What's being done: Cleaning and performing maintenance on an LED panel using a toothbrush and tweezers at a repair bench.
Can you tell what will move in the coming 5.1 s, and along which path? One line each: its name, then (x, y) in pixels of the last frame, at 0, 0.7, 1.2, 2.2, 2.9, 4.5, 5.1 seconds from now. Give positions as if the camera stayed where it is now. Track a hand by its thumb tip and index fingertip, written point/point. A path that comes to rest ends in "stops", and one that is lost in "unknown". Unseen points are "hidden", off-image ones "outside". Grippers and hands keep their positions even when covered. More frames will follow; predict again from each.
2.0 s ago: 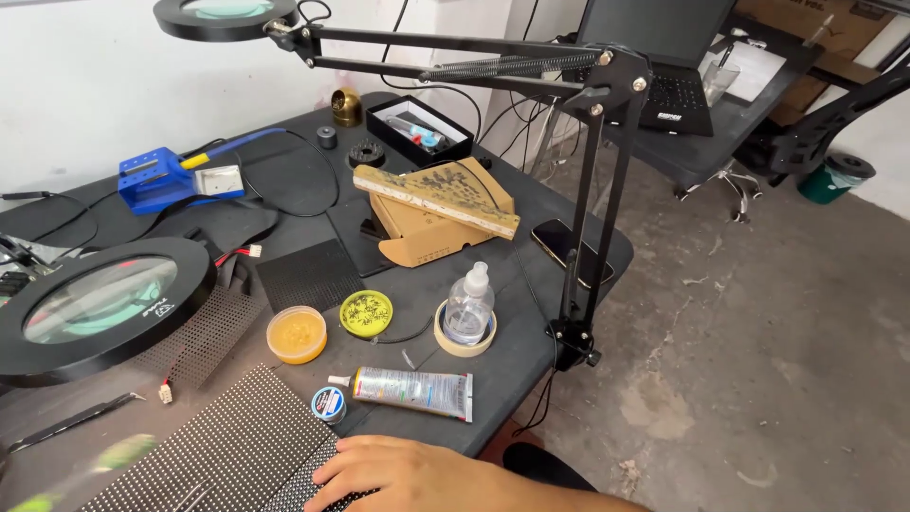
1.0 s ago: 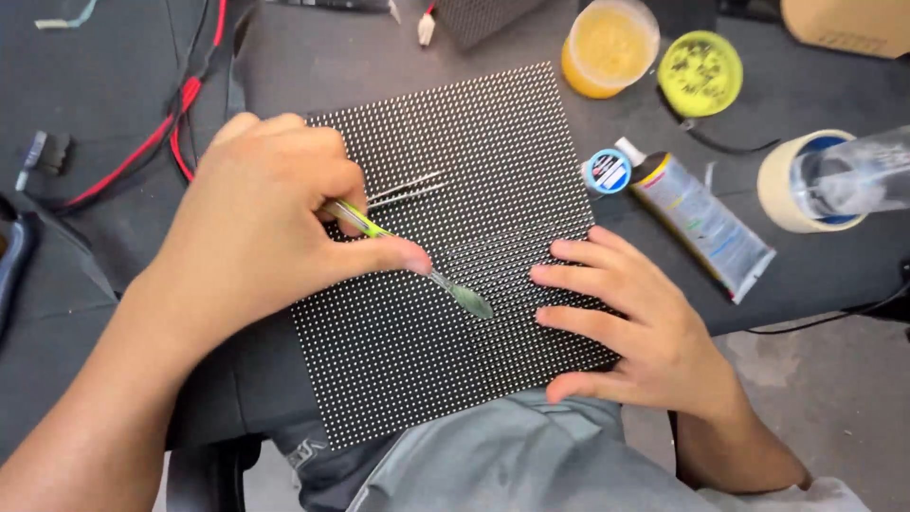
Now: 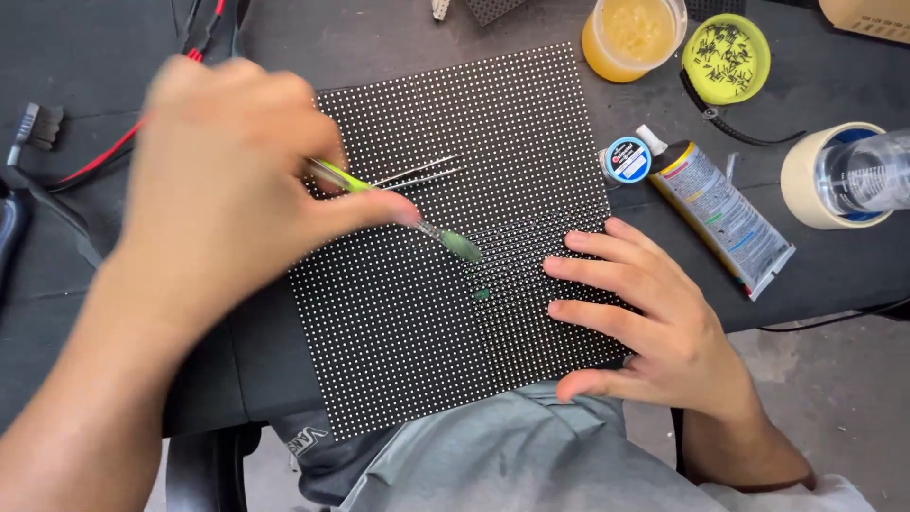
green and clear toothbrush: (336, 176) (358, 215) (366, 218) (377, 232) (325, 171) (381, 153) (381, 153)
silver metal tweezers: (390, 182) (390, 182) (390, 182) (390, 182) (390, 182) (390, 182) (415, 224)
left hand: (420, 239)/(328, 198) (433, 267)/(335, 225) (441, 266)/(346, 218) (450, 276)/(356, 230) (427, 242)/(337, 196) unknown
right hand: (558, 401)/(552, 315) (557, 405)/(550, 320) (555, 403)/(547, 318) (552, 408)/(546, 321) (552, 407)/(545, 321) (769, 449)/(693, 388) (800, 446)/(713, 386)

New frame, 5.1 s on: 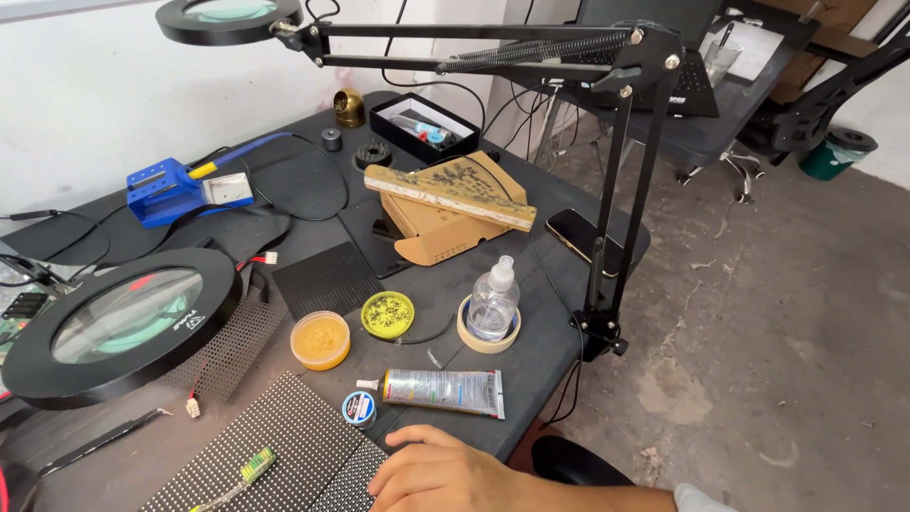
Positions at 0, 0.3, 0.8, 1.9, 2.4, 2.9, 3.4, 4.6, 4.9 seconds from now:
right hand: outside (398, 511)/outside outside outside outside outside stops

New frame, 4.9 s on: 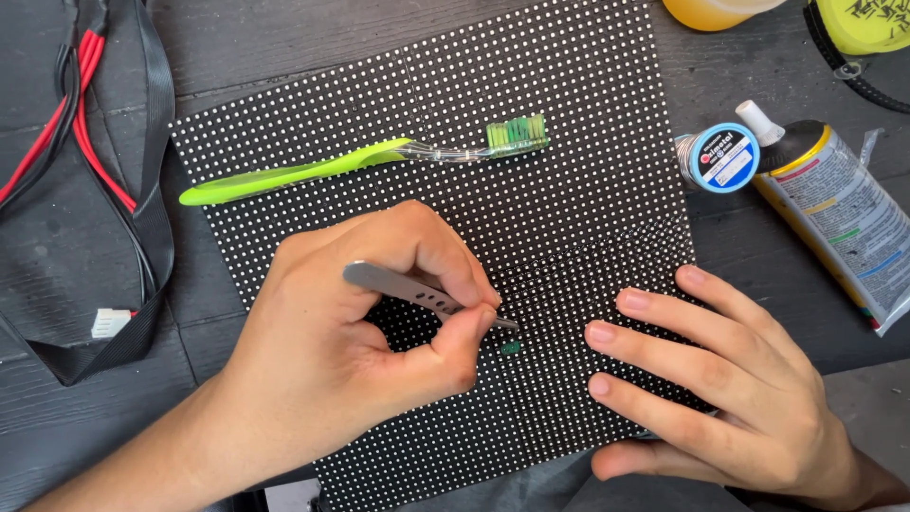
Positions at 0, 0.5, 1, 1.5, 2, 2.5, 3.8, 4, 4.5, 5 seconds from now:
left hand: (485, 309)/(474, 303) (490, 310)/(476, 310) (487, 308)/(473, 308) (490, 317)/(479, 311) stops

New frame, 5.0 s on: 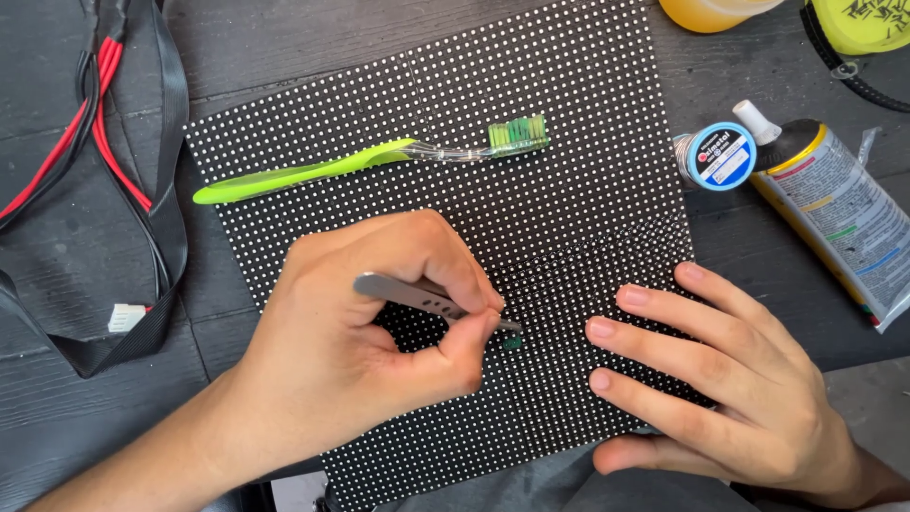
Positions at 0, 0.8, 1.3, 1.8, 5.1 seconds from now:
left hand: (492, 310)/(479, 306) (496, 308)/(483, 308) (496, 312)/(461, 317) (495, 313)/(465, 318) (551, 374)/(555, 348)

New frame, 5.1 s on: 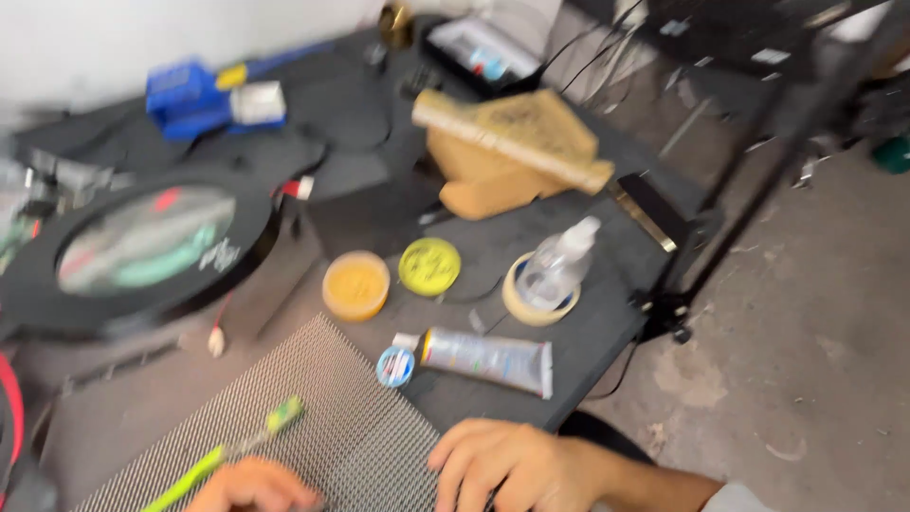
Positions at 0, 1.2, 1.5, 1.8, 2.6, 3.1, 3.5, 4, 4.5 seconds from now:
silver metal tweezers: hidden (233, 505) (240, 492) (250, 483) (261, 477) stops
left hand: outside/(282, 511) (274, 499)/(259, 502) (279, 484)/(266, 489) (282, 477)/(274, 485) (293, 470)/(285, 478) stops
right hand: outside outside/(362, 487) outside/(365, 480) (390, 507)/(371, 475) (391, 496)/(375, 470) (391, 497)/(373, 468) (391, 494)/(372, 468) (392, 492)/(373, 467) (395, 486)/(376, 465)

